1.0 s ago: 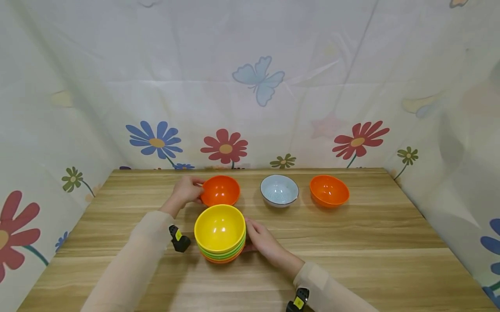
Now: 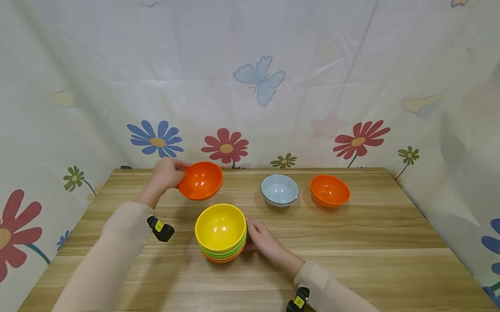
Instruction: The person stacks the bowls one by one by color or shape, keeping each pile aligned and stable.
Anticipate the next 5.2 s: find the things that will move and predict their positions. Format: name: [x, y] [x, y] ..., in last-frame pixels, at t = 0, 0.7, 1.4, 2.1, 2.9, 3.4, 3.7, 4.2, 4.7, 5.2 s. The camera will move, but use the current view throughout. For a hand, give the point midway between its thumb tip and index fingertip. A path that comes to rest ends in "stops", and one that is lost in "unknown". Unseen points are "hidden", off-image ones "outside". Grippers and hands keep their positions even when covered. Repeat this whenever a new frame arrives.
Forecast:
orange plastic bowl: [200, 181] [199, 185] [208, 196] [214, 211] [218, 220] [219, 223] stops
left hand: [193, 171] [194, 168] [206, 176] [213, 189] [217, 196] [218, 199] stops

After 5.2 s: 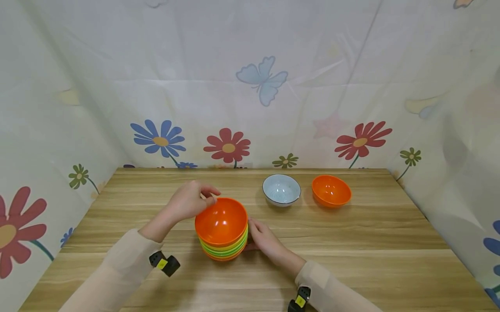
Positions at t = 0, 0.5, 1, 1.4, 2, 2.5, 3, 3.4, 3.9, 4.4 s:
left hand: [223, 197] [214, 193] [209, 195] [203, 197] [203, 205] [206, 212] [207, 212] [209, 213] stops

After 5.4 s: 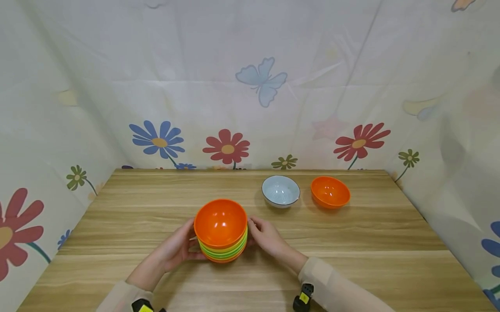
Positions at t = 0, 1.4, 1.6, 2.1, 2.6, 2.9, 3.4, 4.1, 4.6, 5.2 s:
right hand: [246, 219] [257, 213] [261, 206] [273, 192] [284, 184] [287, 181] [293, 182] [296, 186] [297, 188] [298, 191]

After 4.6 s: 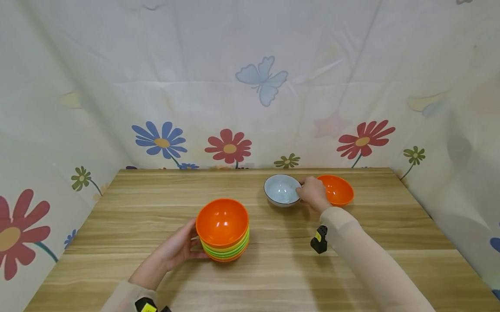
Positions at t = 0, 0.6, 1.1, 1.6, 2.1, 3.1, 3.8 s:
right hand: [300, 187] [301, 190] [302, 189] [302, 188] [299, 186] [297, 183] [292, 176]

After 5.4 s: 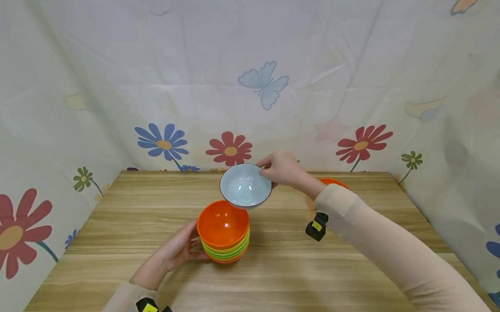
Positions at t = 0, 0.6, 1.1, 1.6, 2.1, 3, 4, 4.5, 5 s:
pale blue ceramic bowl: [246, 186] [229, 204] [224, 214] [222, 218] stops
right hand: [261, 170] [244, 185] [239, 193] [237, 198] stops

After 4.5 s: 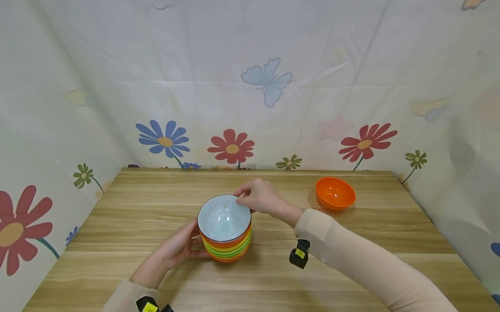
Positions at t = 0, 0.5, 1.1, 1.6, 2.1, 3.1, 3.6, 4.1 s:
right hand: [239, 200] [239, 199] [240, 199] [243, 197] [260, 196] [303, 182] [323, 179] [335, 180]

